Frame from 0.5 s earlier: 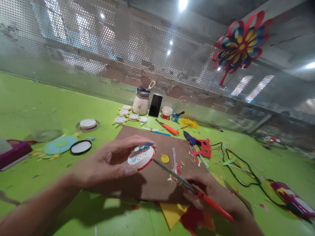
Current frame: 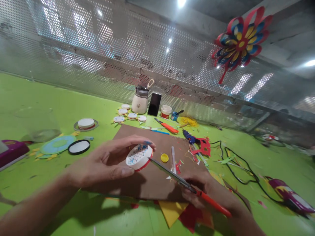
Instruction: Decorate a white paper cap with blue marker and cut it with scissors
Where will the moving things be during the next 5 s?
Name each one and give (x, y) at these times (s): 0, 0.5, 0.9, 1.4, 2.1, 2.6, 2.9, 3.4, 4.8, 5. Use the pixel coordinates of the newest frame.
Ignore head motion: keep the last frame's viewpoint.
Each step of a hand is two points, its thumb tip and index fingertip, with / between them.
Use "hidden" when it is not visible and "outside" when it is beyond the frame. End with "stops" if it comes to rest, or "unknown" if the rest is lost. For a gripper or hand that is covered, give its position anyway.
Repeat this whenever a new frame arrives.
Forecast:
left hand: (133, 175)/(152, 146) (133, 176)/(152, 147) (134, 174)/(151, 147) (135, 182)/(145, 130) (138, 176)/(147, 129) (138, 174)/(147, 130) (138, 173)/(145, 130) (138, 173)/(147, 133) (137, 174)/(145, 129) (137, 176)/(147, 131)
right hand: (187, 201)/(181, 198) (187, 201)/(178, 196) (186, 201)/(178, 196) (185, 201)/(181, 197) (185, 198)/(175, 190) (185, 199)/(177, 193) (183, 198)/(179, 197) (185, 199)/(173, 194) stops

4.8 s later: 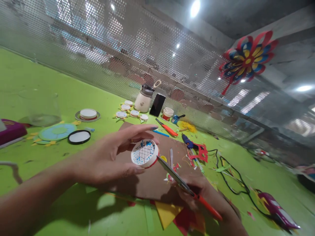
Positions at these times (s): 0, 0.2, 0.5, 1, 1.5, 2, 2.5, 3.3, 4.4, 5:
left hand: (143, 170)/(155, 127) (143, 172)/(158, 129) (142, 171)/(158, 128) (142, 173)/(159, 129) (141, 170)/(158, 130) (140, 167)/(157, 130) (141, 168)/(157, 131) (143, 169)/(157, 135) (144, 167)/(158, 141) (144, 166)/(158, 141)
right hand: (181, 199)/(172, 195) (178, 202)/(171, 196) (177, 202)/(170, 196) (181, 203)/(171, 198) (182, 203)/(172, 198) (184, 204)/(176, 201) (183, 202)/(171, 193) (180, 197)/(169, 189) (183, 201)/(171, 197) (181, 199)/(170, 189)

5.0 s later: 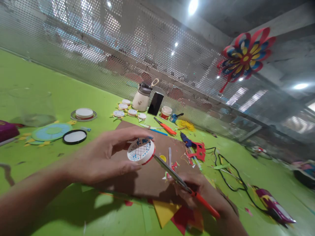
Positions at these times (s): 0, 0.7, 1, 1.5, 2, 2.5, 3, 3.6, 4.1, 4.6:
right hand: (178, 198)/(167, 188) (180, 196)/(167, 187) (180, 194)/(168, 186) (180, 195)/(168, 190) (178, 198)/(169, 195) (180, 201)/(172, 197) (179, 202)/(168, 194) (178, 200)/(168, 194) (181, 202)/(169, 196) (183, 198)/(171, 195)

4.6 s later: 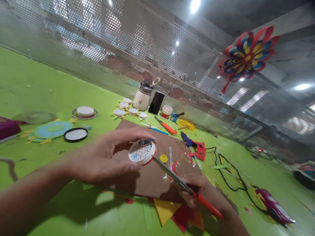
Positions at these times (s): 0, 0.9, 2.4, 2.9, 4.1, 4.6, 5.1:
white paper cap with blue marks and red rim: (142, 152) (142, 147) (146, 147) (146, 147) (145, 146) stops
orange-handled scissors: (188, 189) (185, 185) (178, 184) (178, 186) (178, 184) (180, 177) (183, 189)
left hand: (138, 165)/(155, 142) (141, 163)/(151, 138) (148, 160)/(154, 140) (147, 160)/(154, 140) (149, 156)/(151, 138) (145, 154)/(151, 132) (140, 141)/(148, 143)
right hand: (183, 197)/(171, 194) (179, 196)/(167, 188) (181, 199)/(168, 189) (181, 201)/(172, 200) (178, 191)/(168, 191) (181, 190)/(169, 178) (179, 206)/(176, 205)

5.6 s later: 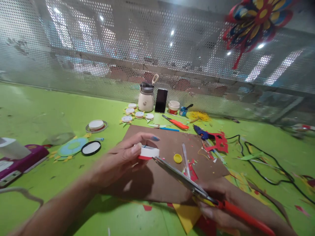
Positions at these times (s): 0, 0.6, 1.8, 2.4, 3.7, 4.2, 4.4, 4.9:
white paper cap with blue marks and red rim: (149, 153) (149, 155) (148, 157) (148, 156) (143, 141) (141, 143) (143, 142) (146, 140)
orange-handled scissors: (202, 195) (202, 195) (199, 195) (200, 196) hidden (195, 177) (196, 178) (197, 167)
left hand: (143, 146)/(156, 142) (145, 145)/(158, 147) (145, 147)/(156, 151) (146, 146)/(156, 150) (139, 139)/(147, 134) (140, 155)/(149, 131) (145, 154)/(148, 131) (153, 149)/(148, 126)
right hand: (203, 222)/(189, 214) (204, 223)/(186, 210) (198, 219)/(183, 205) (198, 217)/(183, 213) unknown

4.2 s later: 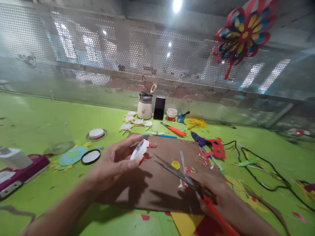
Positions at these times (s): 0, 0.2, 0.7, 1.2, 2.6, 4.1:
white paper cap with blue marks and red rim: (140, 151) (142, 150) (145, 148) (146, 153) (146, 151) (148, 155)
orange-handled scissors: (193, 184) (193, 186) (195, 174) (197, 166) (198, 183) (197, 191)
left hand: (139, 163)/(147, 139) (144, 162)/(147, 140) (152, 156)/(147, 135) (151, 160)/(149, 141) (149, 159)/(150, 140) (152, 162)/(156, 144)
right hand: (202, 204)/(181, 181) (196, 197)/(183, 189) (192, 182)/(186, 180) (194, 173)/(188, 163) (197, 193)/(186, 183) (202, 204)/(192, 205)

